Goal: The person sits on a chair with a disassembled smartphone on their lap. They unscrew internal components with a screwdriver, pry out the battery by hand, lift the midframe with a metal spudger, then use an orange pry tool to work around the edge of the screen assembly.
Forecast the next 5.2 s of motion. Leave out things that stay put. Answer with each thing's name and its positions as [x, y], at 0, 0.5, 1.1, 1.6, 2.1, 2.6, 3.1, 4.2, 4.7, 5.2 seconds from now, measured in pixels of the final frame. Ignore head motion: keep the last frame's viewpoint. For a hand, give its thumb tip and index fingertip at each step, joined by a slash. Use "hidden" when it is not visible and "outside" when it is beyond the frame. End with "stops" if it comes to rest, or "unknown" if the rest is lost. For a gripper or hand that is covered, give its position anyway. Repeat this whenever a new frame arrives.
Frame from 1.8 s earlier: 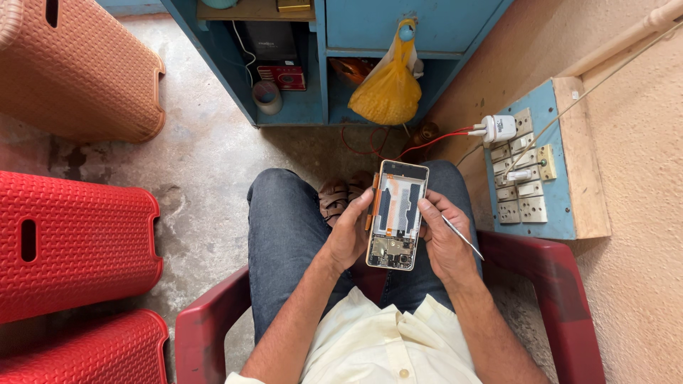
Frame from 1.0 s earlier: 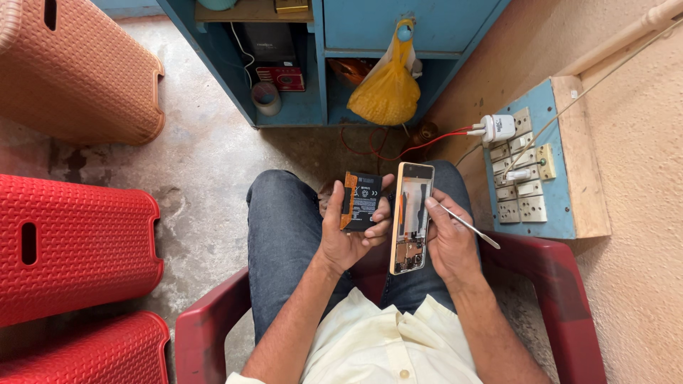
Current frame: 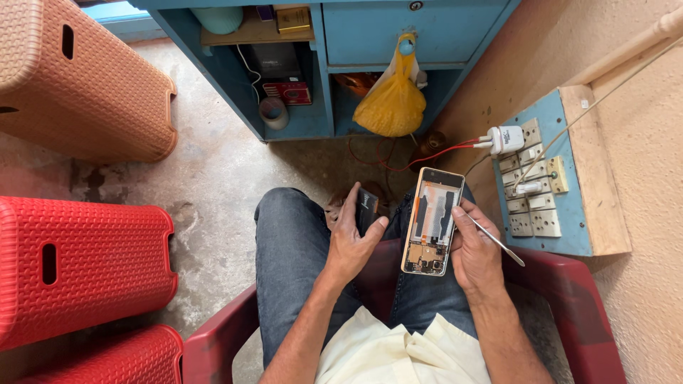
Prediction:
gold-framed disassembled smartphone: [432, 222] [429, 225] [423, 235] [420, 236] [423, 244] [424, 227] [416, 224] [398, 219] [395, 221] [390, 221]
black phone battery with orange tab: [366, 210] [363, 202] [323, 7] outside hidden hidden hidden hidden hidden hidden
metal spudger: [490, 236] [486, 237] [481, 247] [469, 242] [481, 255] [483, 248] [500, 237] [458, 245] [458, 251] [454, 245]
translucent adhesive film with black strips: [434, 213] [431, 216] [424, 228] [421, 229] [423, 234] [427, 218] [424, 220] [400, 228] [397, 231] [392, 229]
left hand: [383, 221]/[355, 185] [350, 192]/[374, 179] [318, 15]/outside outside outside [388, 175]/[372, 150] [372, 230]/[385, 204] [377, 228]/[399, 181] [369, 220]/[397, 181] [360, 202]/[398, 179]
right hand: [457, 211]/[450, 199] [454, 212]/[445, 200] [449, 222]/[439, 210] [443, 222]/[436, 209] [449, 229]/[439, 217] [455, 219]/[448, 206] [467, 214]/[459, 202] [427, 227]/[429, 226] [425, 231]/[424, 229] [428, 228]/[429, 215]

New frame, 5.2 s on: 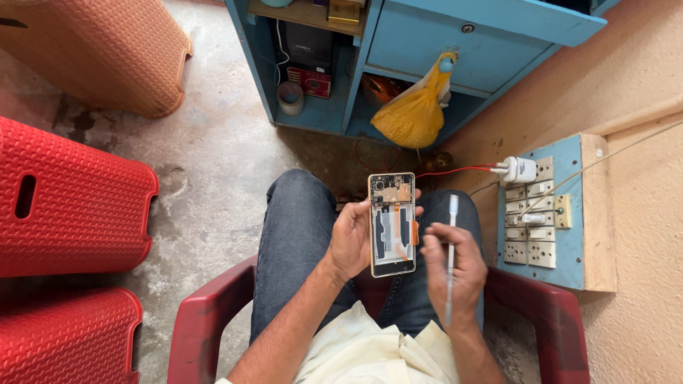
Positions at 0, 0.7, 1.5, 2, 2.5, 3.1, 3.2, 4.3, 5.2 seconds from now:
gold-framed disassembled smartphone: [393, 225] [392, 231] [385, 226] [384, 224] [383, 225] [383, 222] [383, 222] [345, 204] [363, 211]
metal spudger: [450, 259] [399, 251] hidden hidden hidden [397, 233] [397, 234] [414, 250] [381, 229]
left hand: [368, 201]/[408, 187] [368, 198]/[398, 179] [359, 187]/[393, 171] [359, 187]/[393, 171] [359, 187]/[394, 171] [362, 197]/[388, 177] [362, 196]/[389, 177] [313, 184]/[336, 162] [345, 193]/[364, 161]
right hand: [428, 239]/[432, 226] [383, 234]/[391, 230] [581, 305]/[607, 302] unknown

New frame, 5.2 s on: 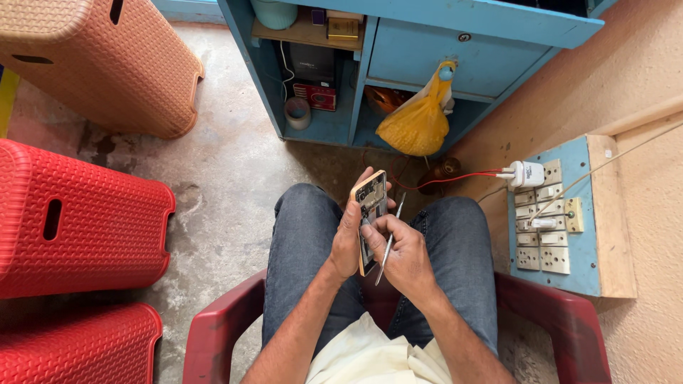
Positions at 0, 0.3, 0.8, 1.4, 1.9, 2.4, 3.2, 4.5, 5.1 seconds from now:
gold-framed disassembled smartphone: [370, 222] [372, 223] [375, 225] [383, 228] [377, 225] [381, 228] [373, 220] [355, 214] [355, 214]
metal spudger: [390, 239] [389, 240] [390, 245] [406, 259] [413, 265] [424, 278] [440, 293] [404, 287] [418, 287]
translucent adhesive film with black strips: hidden hidden [371, 228] [364, 243] [361, 244] [368, 252] [378, 262] [379, 274] [363, 289]
left hand: [351, 205]/[369, 171] [353, 203]/[369, 171] [344, 196]/[361, 167] [350, 189]/[370, 165] [342, 184]/[365, 161] [351, 183]/[376, 161] [331, 179]/[357, 154] [314, 177]/[347, 151] [314, 178]/[349, 153]
right hand: [366, 230]/[368, 238] [366, 232]/[370, 239] [369, 234]/[377, 239] [383, 246]/[391, 251] [390, 252]/[397, 258] [400, 263]/[403, 274] [417, 279]/[417, 289] [396, 294]/[401, 291] [396, 287]/[406, 286]

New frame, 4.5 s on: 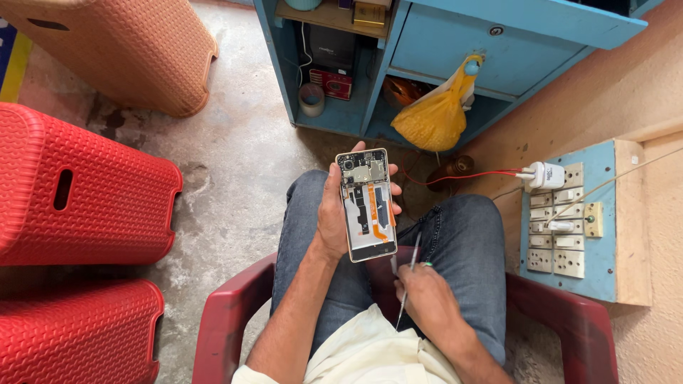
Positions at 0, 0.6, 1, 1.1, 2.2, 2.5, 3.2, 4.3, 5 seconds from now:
gold-framed disassembled smartphone: [367, 205] [367, 205] [361, 202] [364, 204] [387, 223] [387, 227] [388, 227] [378, 218] [382, 216]
metal spudger: [409, 281] [423, 282] [506, 238] [512, 276] [458, 212] [459, 201] [476, 180] [372, 274] [387, 261]
translucent adhesive film with black strips: [394, 266] [379, 278] stops
left hand: [330, 165]/[363, 140] [330, 165]/[365, 143] [325, 163]/[362, 143] [327, 164]/[365, 145] [361, 174]/[404, 165] [366, 176]/[408, 173] [369, 177]/[408, 174] [346, 168]/[381, 158] [352, 175]/[397, 184]
right hand: [400, 287]/[405, 285] [402, 280]/[412, 280] [485, 221]/[471, 215] [490, 233]/[465, 218] [425, 214]/[420, 201] [432, 208]/[426, 199] [450, 191]/[435, 194] [384, 278]/[385, 271] [373, 279]/[389, 240]

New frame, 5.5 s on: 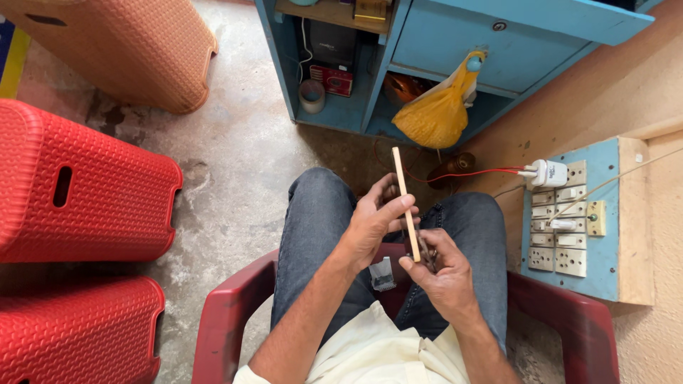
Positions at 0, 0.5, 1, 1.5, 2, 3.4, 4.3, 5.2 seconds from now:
gold-framed disassembled smartphone: [407, 205] [411, 211] [403, 206] [426, 208] [426, 210] [393, 229] [393, 226] [397, 226]
metal spudger: [424, 247] [444, 241] [427, 240] [494, 208] [493, 202] [510, 180] outside hidden
orange utility knife: hidden hidden hidden hidden hidden outside outside [539, 121]
left hand: [408, 198]/[403, 176] [420, 201]/[410, 188] [420, 211]/[392, 164] [430, 240]/[403, 169] [432, 244]/[401, 172] [390, 199]/[405, 194] [381, 193]/[417, 200] [371, 177]/[419, 187]
right hand: [402, 263]/[411, 241] [415, 265]/[417, 239] [413, 269]/[415, 241] [459, 222]/[453, 207] [455, 216]/[450, 201] [501, 182]/[479, 175] outside outside

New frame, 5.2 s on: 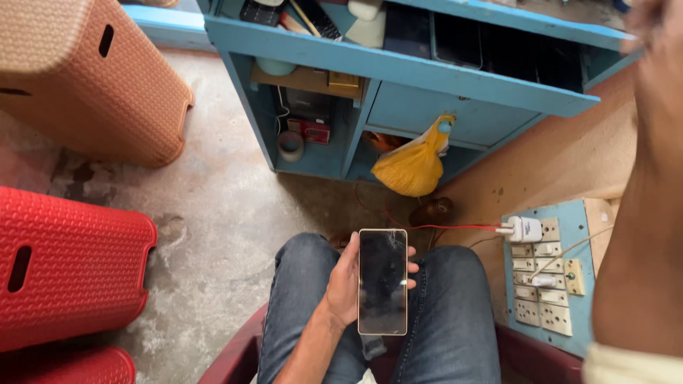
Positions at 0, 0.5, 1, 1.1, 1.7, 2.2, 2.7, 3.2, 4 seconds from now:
gold-framed disassembled smartphone: [383, 282] [386, 289] [382, 299] [382, 300] [382, 295] [384, 294] [385, 293] [383, 294] [377, 293]
orange utility knife: [510, 180] [503, 272] [508, 293] [505, 295] [463, 311] [453, 313] [437, 310] [434, 308] [457, 298]
left hand: [354, 233]/[402, 240] [363, 236]/[408, 236] [367, 241]/[409, 244] [367, 243]/[410, 245] [364, 240]/[408, 239] [364, 240]/[408, 240] [367, 244]/[402, 236] [361, 244]/[397, 234] [353, 239]/[398, 235]
right hand: outside/[635, 3] [525, 291]/[524, 280] [509, 283]/[500, 279] [498, 285]/[487, 272] [457, 299]/[449, 270] [442, 296]/[440, 270] [427, 293]/[431, 271] [423, 292]/[428, 267] [453, 287]/[434, 261]

